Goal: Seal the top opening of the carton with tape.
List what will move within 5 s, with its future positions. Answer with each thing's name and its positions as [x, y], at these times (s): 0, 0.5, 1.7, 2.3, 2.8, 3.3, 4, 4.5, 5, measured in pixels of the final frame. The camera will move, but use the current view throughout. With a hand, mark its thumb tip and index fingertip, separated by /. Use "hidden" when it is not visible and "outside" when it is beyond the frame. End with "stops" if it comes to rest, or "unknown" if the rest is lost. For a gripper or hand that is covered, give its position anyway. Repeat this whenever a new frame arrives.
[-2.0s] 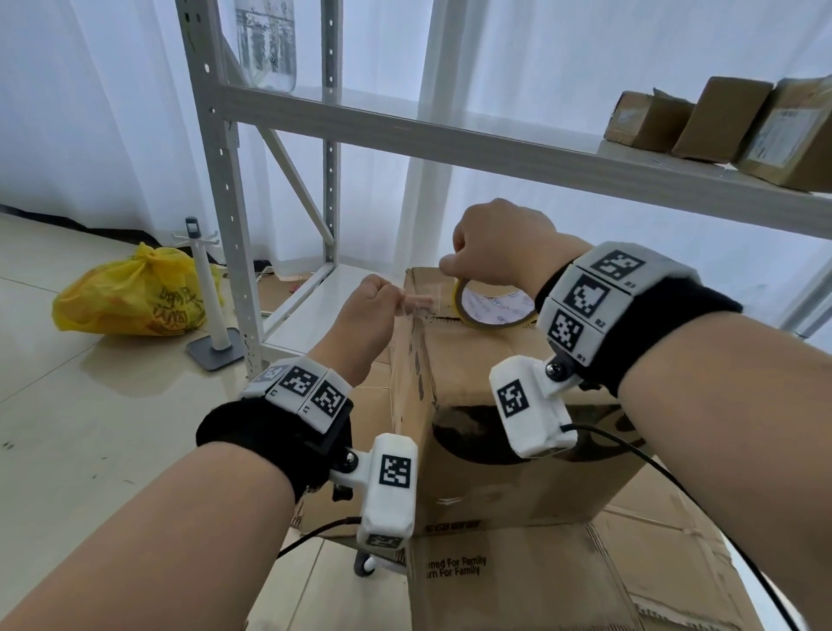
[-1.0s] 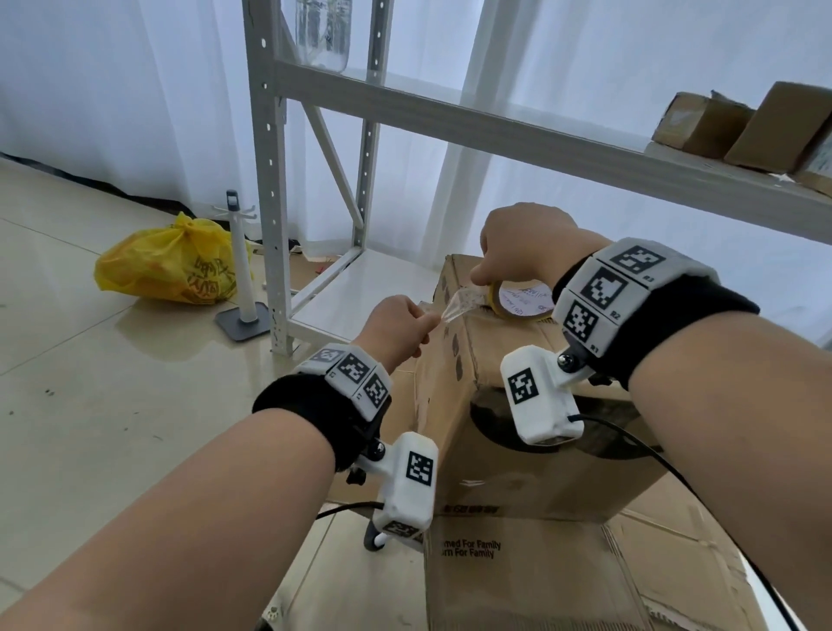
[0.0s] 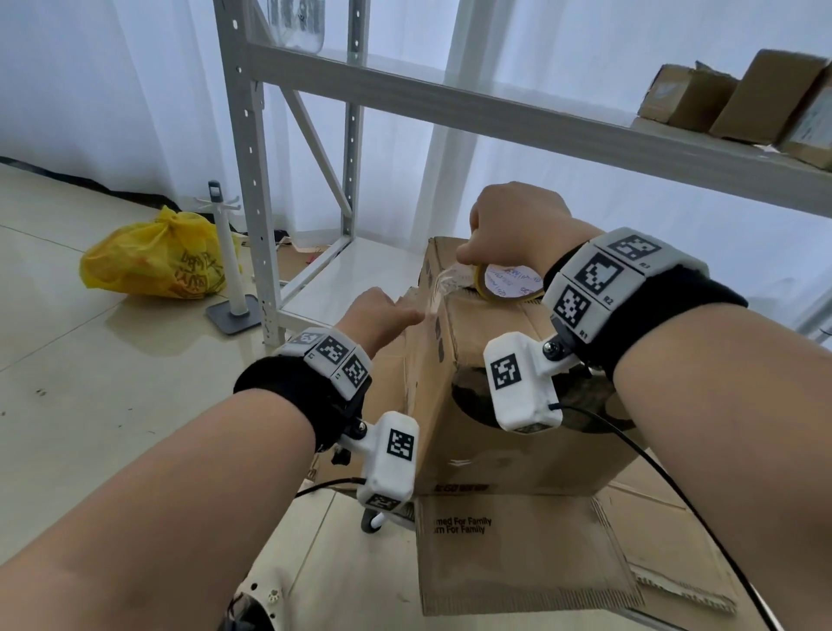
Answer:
roll of clear yellowish tape: [510, 276] [511, 275] [508, 279] [509, 249] [510, 249] [555, 264] [569, 257] [557, 248] [571, 259]
left hand: [426, 305]/[402, 316] [440, 280]/[438, 287] [452, 291]/[435, 300] [481, 294]/[472, 251] [467, 286]/[456, 247] [457, 237]/[458, 251] [484, 270]/[455, 260] [461, 266]/[447, 261] [471, 256]/[455, 240]
right hand: [464, 248]/[483, 250] [461, 245]/[484, 246] [456, 238]/[482, 248] [468, 206]/[498, 222] [459, 209]/[497, 215] [501, 244]/[531, 235] [542, 181]/[556, 215] [564, 261]/[572, 263] [588, 277]/[615, 288]

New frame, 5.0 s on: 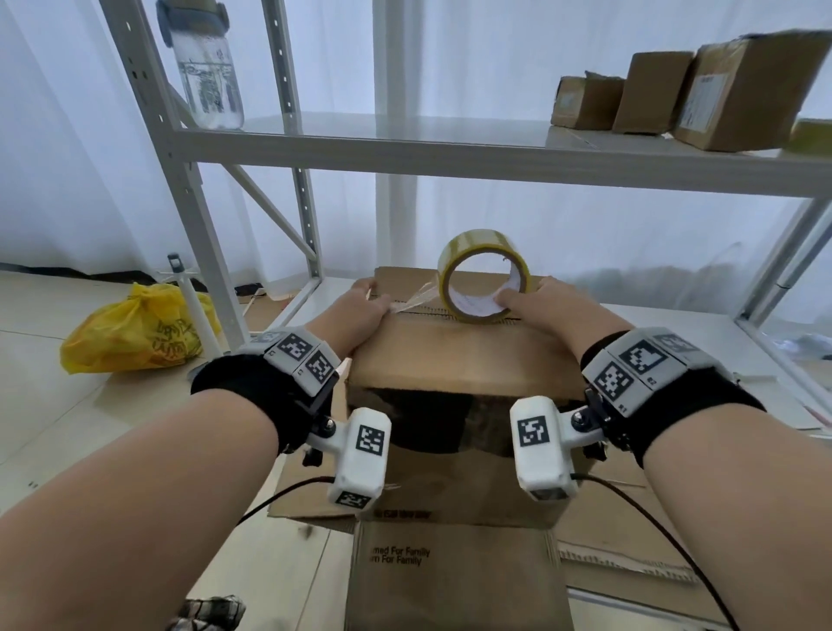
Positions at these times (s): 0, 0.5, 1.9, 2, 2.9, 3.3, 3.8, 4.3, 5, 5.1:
large brown cardboard carton: [462, 406] [459, 425] stops
roll of clear yellowish tape: [482, 276] [460, 289] [489, 307] [491, 308] [488, 291] [523, 299] [503, 298] [507, 300] [520, 295] [519, 297]
left hand: [387, 291]/[377, 277] [398, 325]/[385, 295] [411, 342]/[388, 306] [400, 343]/[378, 306] [423, 339]/[405, 306] [425, 339]/[404, 307] [454, 343]/[423, 309] [447, 350]/[408, 305] [465, 352]/[413, 307] [476, 352]/[422, 306]
right hand: [495, 290]/[531, 293] [438, 252]/[462, 239] [447, 271]/[460, 270] [450, 270]/[461, 271] [439, 265]/[460, 255] [472, 279]/[483, 271] [470, 259]/[503, 270] [481, 256]/[505, 273] [488, 259]/[511, 259] [487, 261]/[511, 258]

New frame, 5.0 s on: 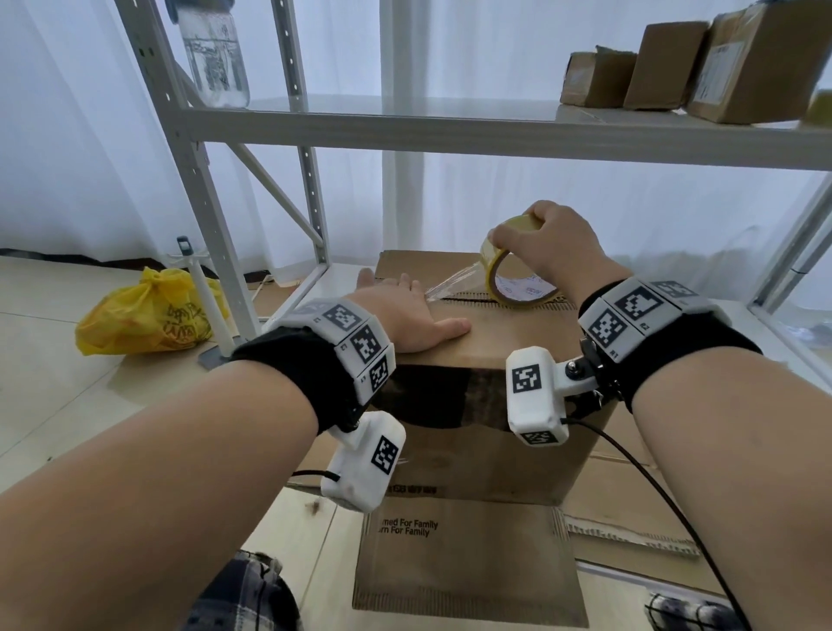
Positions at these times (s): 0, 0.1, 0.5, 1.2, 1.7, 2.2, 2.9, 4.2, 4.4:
roll of clear yellowish tape: [524, 265] [523, 267] [516, 267] [505, 267] [506, 278] [541, 289] [547, 289] [539, 292] [532, 290]
left hand: [468, 321]/[416, 280] [479, 322]/[426, 279] [476, 321]/[433, 278] [435, 315]/[397, 276] [437, 319]/[401, 277] [444, 323]/[404, 278] [451, 335]/[422, 286] [498, 341]/[458, 291] [460, 326]/[436, 288]
right hand: [492, 228]/[515, 229] [491, 231]/[515, 229] [479, 229]/[528, 218] [508, 216]/[542, 243] [462, 230]/[503, 246] [497, 259]/[526, 259] [496, 242]/[540, 260] [495, 249]/[520, 256] [490, 249]/[517, 259]

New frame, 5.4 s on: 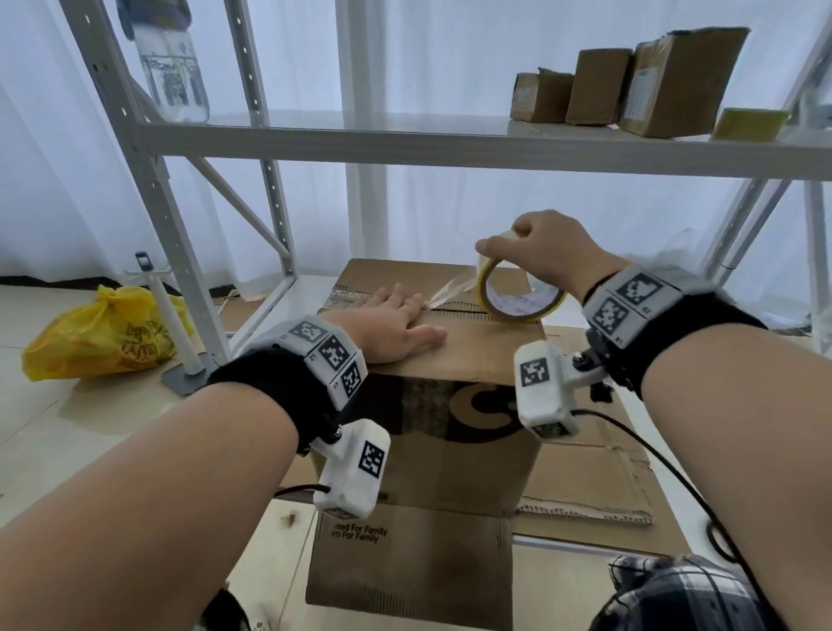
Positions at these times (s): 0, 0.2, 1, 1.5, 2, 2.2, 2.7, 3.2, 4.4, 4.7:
roll of clear yellowish tape: [520, 284] [519, 283] [510, 275] [464, 271] [467, 274] [480, 272] [440, 277] [477, 281] [501, 292] [508, 293]
left hand: [443, 332]/[420, 296] [412, 315]/[388, 290] [458, 328]/[424, 292] [419, 316]/[386, 284] [400, 319]/[371, 284] [420, 318]/[403, 285] [418, 318]/[407, 286] [413, 321]/[398, 289] [386, 316]/[366, 286] [402, 316]/[354, 285]
right hand: [475, 241]/[516, 251] [480, 241]/[517, 254] [493, 264]/[518, 243] [480, 287]/[483, 276] [486, 289]/[489, 280] [490, 294]/[503, 259] [424, 221]/[442, 220] [449, 230]/[479, 245] [468, 253]/[494, 259] [470, 255]/[494, 263]

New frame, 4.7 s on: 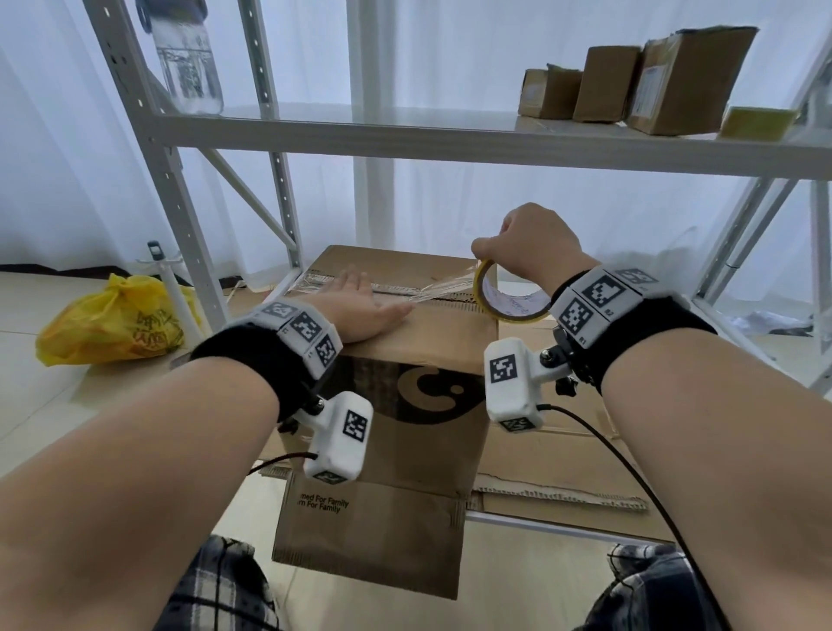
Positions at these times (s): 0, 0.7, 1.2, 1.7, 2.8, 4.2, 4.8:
roll of clear yellowish tape: [514, 285] [503, 284] [502, 287] [512, 281] [543, 337] [529, 346] [519, 345]
left hand: [411, 305]/[364, 276] [483, 327]/[455, 290] [381, 300]/[337, 279] [468, 324]/[432, 281] [472, 328]/[435, 284] [485, 323]/[463, 288] [395, 308]/[370, 282]
right hand: [478, 248]/[501, 255] [467, 250]/[492, 252] [468, 250]/[494, 254] [470, 234]/[499, 254] [488, 299]/[533, 311] [479, 296]/[531, 311] [473, 290]/[467, 260]

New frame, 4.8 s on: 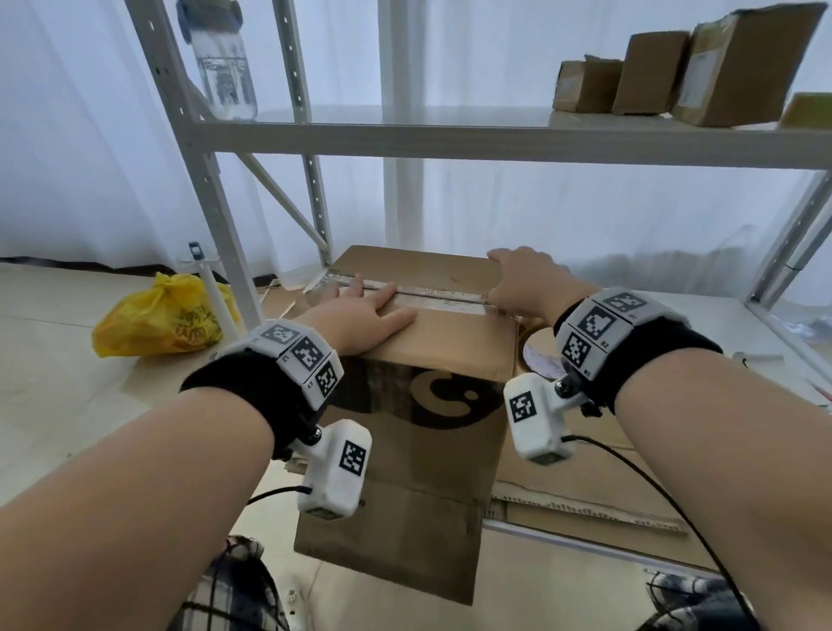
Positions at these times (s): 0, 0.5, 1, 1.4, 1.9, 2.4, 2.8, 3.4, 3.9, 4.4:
large brown cardboard carton: [410, 377] [407, 379] [451, 318] [435, 317] [435, 287] [494, 284] [491, 294] [496, 361] [482, 333] [481, 328]
roll of clear yellowish tape: [546, 351] [538, 340] [535, 444] [481, 440] [456, 417] [515, 328] [508, 362] [522, 273] [509, 336] [509, 348]
left hand: [416, 312]/[393, 284] [365, 320]/[302, 323] [455, 238]/[420, 191] [402, 272]/[342, 223] [380, 292]/[371, 313] [398, 242]/[398, 253] [435, 283]/[426, 296] [418, 248]/[400, 283] [445, 282]/[426, 240] [497, 286]/[503, 276]
right hand: [498, 294]/[493, 262] [480, 291]/[501, 271] [509, 372]/[534, 309] [495, 351]/[518, 323] [494, 321]/[525, 328] [600, 246]/[602, 254] [567, 276]/[582, 273] [592, 241]/[590, 246] [558, 295]/[573, 302] [502, 292]/[501, 313]

